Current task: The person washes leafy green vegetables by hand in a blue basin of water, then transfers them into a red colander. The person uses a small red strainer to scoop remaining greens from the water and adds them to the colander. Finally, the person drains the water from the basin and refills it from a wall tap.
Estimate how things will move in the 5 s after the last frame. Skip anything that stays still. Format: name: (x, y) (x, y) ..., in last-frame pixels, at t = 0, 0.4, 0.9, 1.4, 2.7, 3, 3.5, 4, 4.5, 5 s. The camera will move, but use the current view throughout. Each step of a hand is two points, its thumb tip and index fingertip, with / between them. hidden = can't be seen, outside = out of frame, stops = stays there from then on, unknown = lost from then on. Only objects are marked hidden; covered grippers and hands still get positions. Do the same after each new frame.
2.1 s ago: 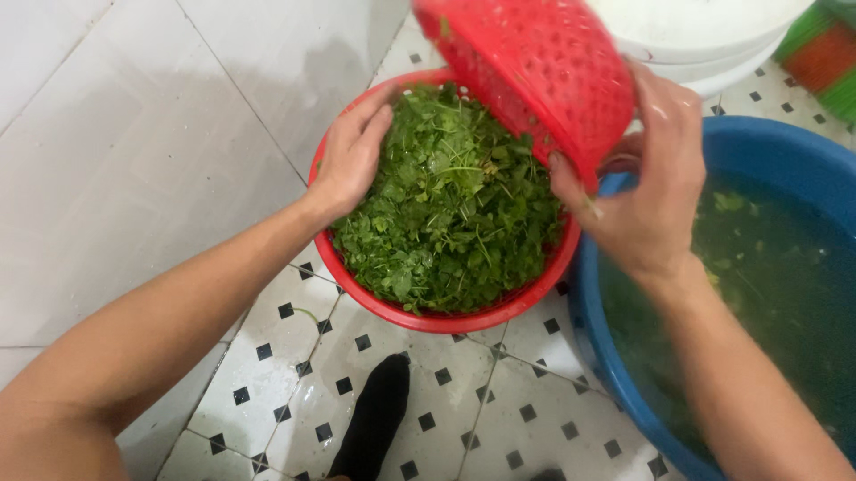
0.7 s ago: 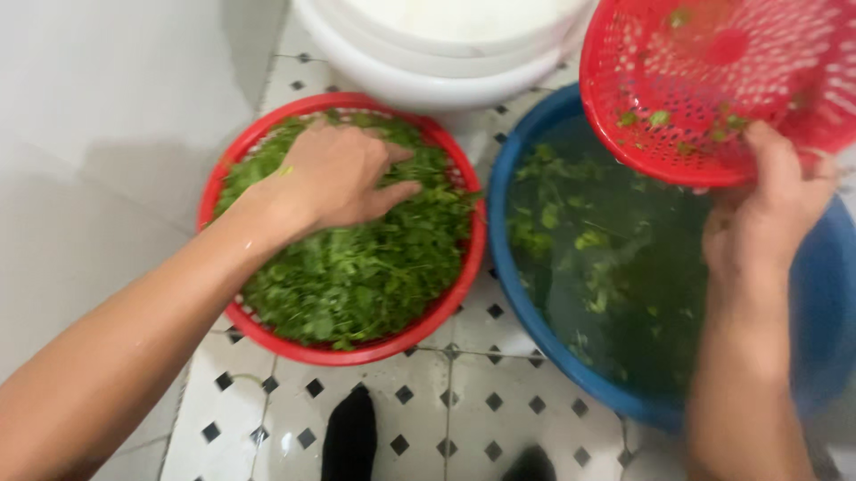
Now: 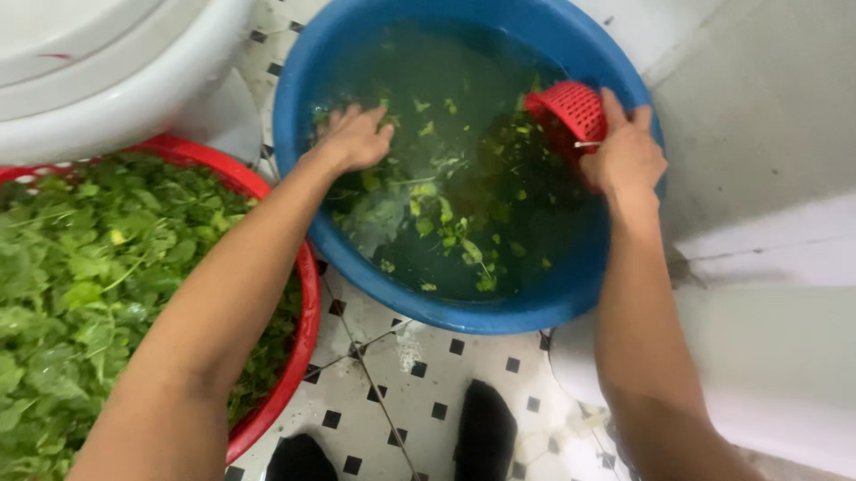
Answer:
small red strainer: (562, 127) (561, 190) (462, 224) (392, 159) (491, 86) (448, 85) (468, 54) (517, 129) (440, 186) (394, 146)
small bunch of leafy greens: (435, 200) (435, 200) (427, 199) (397, 156) (504, 73) (454, 75) (472, 62) (525, 118) (440, 177) (393, 149)
left hand: (388, 132)/(380, 108) (410, 179)/(398, 172) (386, 163)/(388, 154) (380, 156)/(389, 139) (393, 156)/(381, 137) (390, 140)/(384, 138) (368, 130)/(355, 110) (403, 190)/(409, 171) (365, 93)/(362, 104) (315, 57)/(333, 58)
right hand: (587, 157)/(607, 89) (603, 190)/(593, 140) (498, 233)/(495, 209) (429, 185)/(426, 184) (507, 107)/(530, 79) (476, 109)/(481, 92) (512, 85)/(512, 70) (547, 147)/(562, 79) (476, 191)/(467, 141) (440, 162)/(440, 156)

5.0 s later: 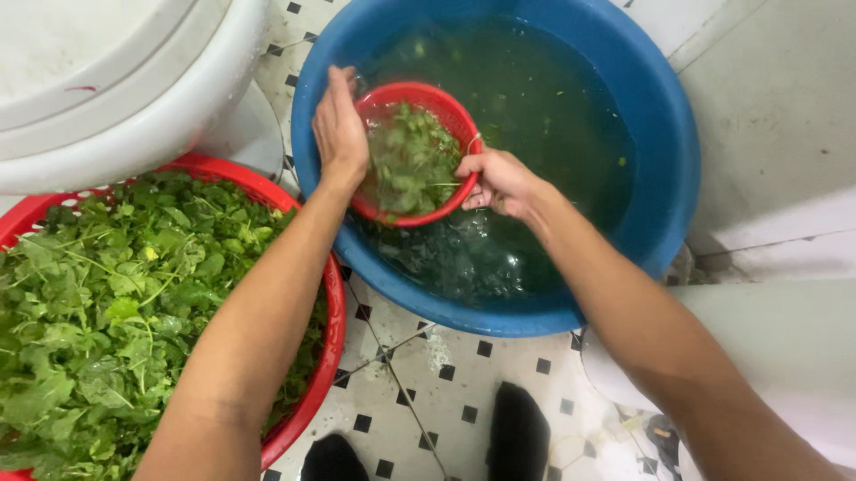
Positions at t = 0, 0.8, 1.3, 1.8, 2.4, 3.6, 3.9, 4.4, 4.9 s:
small red strainer: (412, 154) (587, 77) (506, 75) (411, 116) (472, 94) (512, 178) (457, 188) (466, 135) (611, 101)
small bunch of leafy greens: (412, 160) (587, 81) (509, 74) (425, 115) (471, 108) (517, 175) (463, 190) (461, 144) (606, 112)
left hand: (330, 71)/(348, 69) (420, 213)/(415, 192) (401, 166)/(395, 157) (392, 144)/(392, 100) (372, 83)/(373, 78) (428, 235)/(432, 221) (435, 196)/(443, 181) (413, 106)/(410, 55) (420, 159)/(406, 121)
right hand: (460, 167)/(459, 162) (600, 108)/(660, 52) (525, 103)/(559, 51) (456, 138)/(456, 85) (524, 120)/(519, 119) (556, 185)/(544, 131) (499, 197)/(489, 150) (513, 161)/(504, 144) (623, 111)/(674, 73)

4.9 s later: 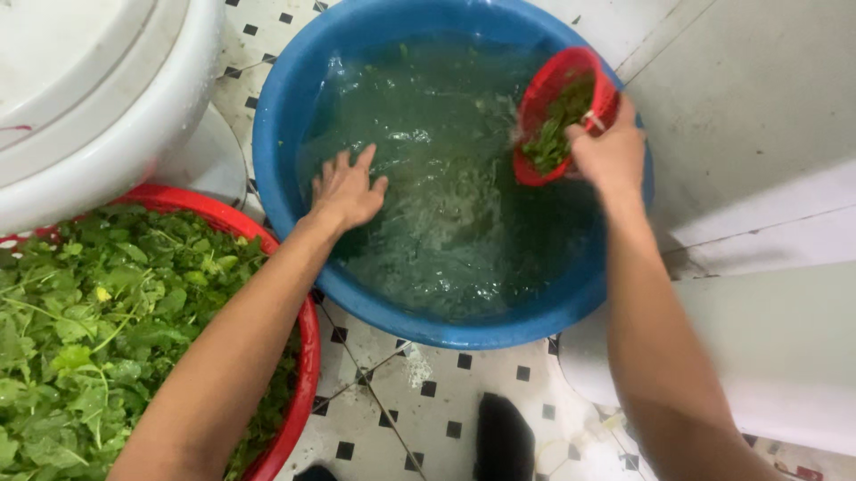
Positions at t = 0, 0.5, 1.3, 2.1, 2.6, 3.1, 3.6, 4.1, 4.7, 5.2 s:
small red strainer: (563, 116) (488, 95) (360, 118) (574, 132) (504, 197) (410, 168) (419, 134) (516, 82) (440, 145) (482, 119)
small bunch of leafy greens: (559, 127) (491, 95) (360, 126) (577, 129) (502, 199) (406, 175) (412, 142) (493, 96) (418, 156) (447, 136)
left hand: (384, 181)/(368, 144) (383, 192)/(369, 155) (396, 231)/(391, 217) (375, 217)/(394, 193) (367, 214)/(368, 210) (313, 101)/(322, 95) (320, 113)/(330, 106) (359, 124)/(362, 125) (355, 136)/(349, 126) (366, 141)/(364, 129)
right hand: (575, 126)/(619, 88) (503, 114)/(529, 91) (417, 126)/(411, 126) (620, 129)/(625, 79) (550, 188)/(534, 171) (463, 178)/(456, 168) (463, 161)/(457, 155) (560, 118)/(562, 79) (488, 164)/(479, 136) (549, 139)/(536, 121)

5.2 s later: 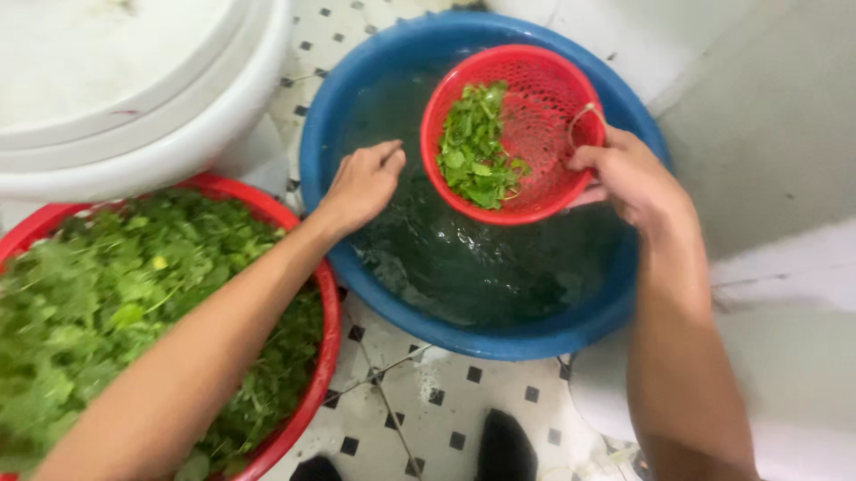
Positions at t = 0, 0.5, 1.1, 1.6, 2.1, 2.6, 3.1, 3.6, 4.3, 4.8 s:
small red strainer: (512, 134) (360, 184) (109, 233) (134, 183) (495, 89) (525, 145) (567, 56) (529, 169) (598, 32) outside
small bunch of leafy greens: (477, 147) (310, 205) hidden hidden hidden hidden hidden hidden hidden hidden
left hand: (402, 146)/(401, 135) (116, 225)/(132, 194) outside outside (423, 203)/(425, 166) (428, 225)/(425, 223) (455, 167)/(452, 171) (447, 189)/(440, 204) (458, 113)/(452, 123) (421, 52)/(419, 38)
right hand: (575, 156)/(564, 139) (425, 214)/(392, 146) (171, 252)/(75, 243) (216, 221)/(156, 158) (524, 119)/(535, 94) (570, 135)/(565, 144) (605, 23)/outside (557, 128)/(559, 130) outside outside

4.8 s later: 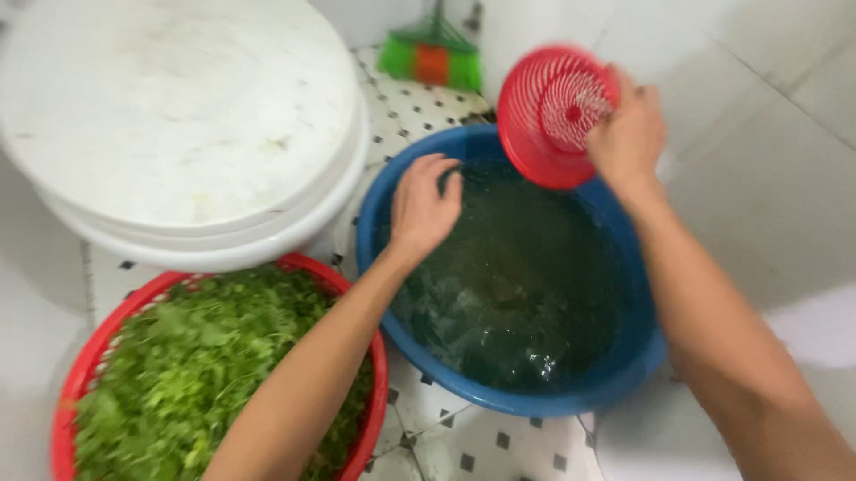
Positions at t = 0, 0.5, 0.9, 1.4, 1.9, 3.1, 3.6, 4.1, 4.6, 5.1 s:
small red strainer: (558, 116) (228, 35) (206, 27) stops
large blue plastic basin: (515, 270) (515, 270) (515, 270) (493, 235) (492, 184) (508, 121) (524, 116) (533, 105) (536, 92) (534, 77)
left hand: (456, 164)/(454, 152) (179, 109)/(199, 108) (409, 235)/(399, 212) (481, 205)/(471, 163) (414, 245)/(351, 225) (446, 225)/(406, 233) (450, 225)/(404, 232) (458, 211)/(406, 210) (461, 205)/(437, 212) (457, 205)/(447, 215)
right hand: (608, 106)/(615, 64) outside/(299, 3) (535, 229)/(577, 200) (592, 339)/(629, 332) (591, 335)/(617, 341) (620, 253)/(675, 269) (631, 243)/(687, 258) (644, 228)/(697, 241) (648, 202)/(687, 218) (659, 151)/(672, 182)

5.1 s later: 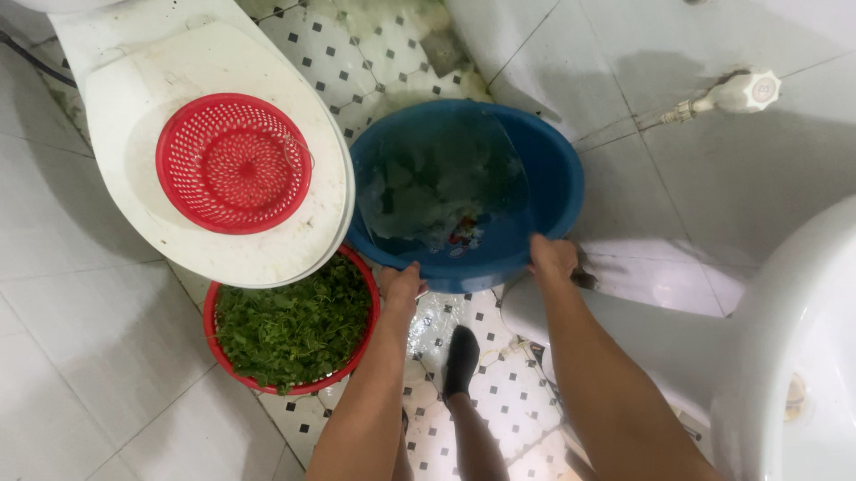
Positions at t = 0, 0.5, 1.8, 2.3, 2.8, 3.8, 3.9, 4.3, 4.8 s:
large blue plastic basin: (463, 195) (460, 189) (500, 212) (476, 182) (490, 185) (485, 209) (495, 227) (514, 232) (502, 153)
left hand: (415, 263)/(410, 260) (415, 254)/(392, 247) (421, 272)/(429, 282) (408, 277)/(421, 293) (414, 290)/(416, 285) (357, 425)/(361, 408) (362, 438)/(367, 420) (364, 419)/(366, 394) (286, 293)/(294, 299)
right hand: (535, 237)/(543, 247) (532, 211)/(548, 210) (530, 161)/(530, 169) (435, 134)/(446, 141) (440, 181)/(458, 179) (439, 207)/(457, 203) (462, 207)/(481, 205) (477, 208)/(500, 206) (545, 137)/(581, 126)

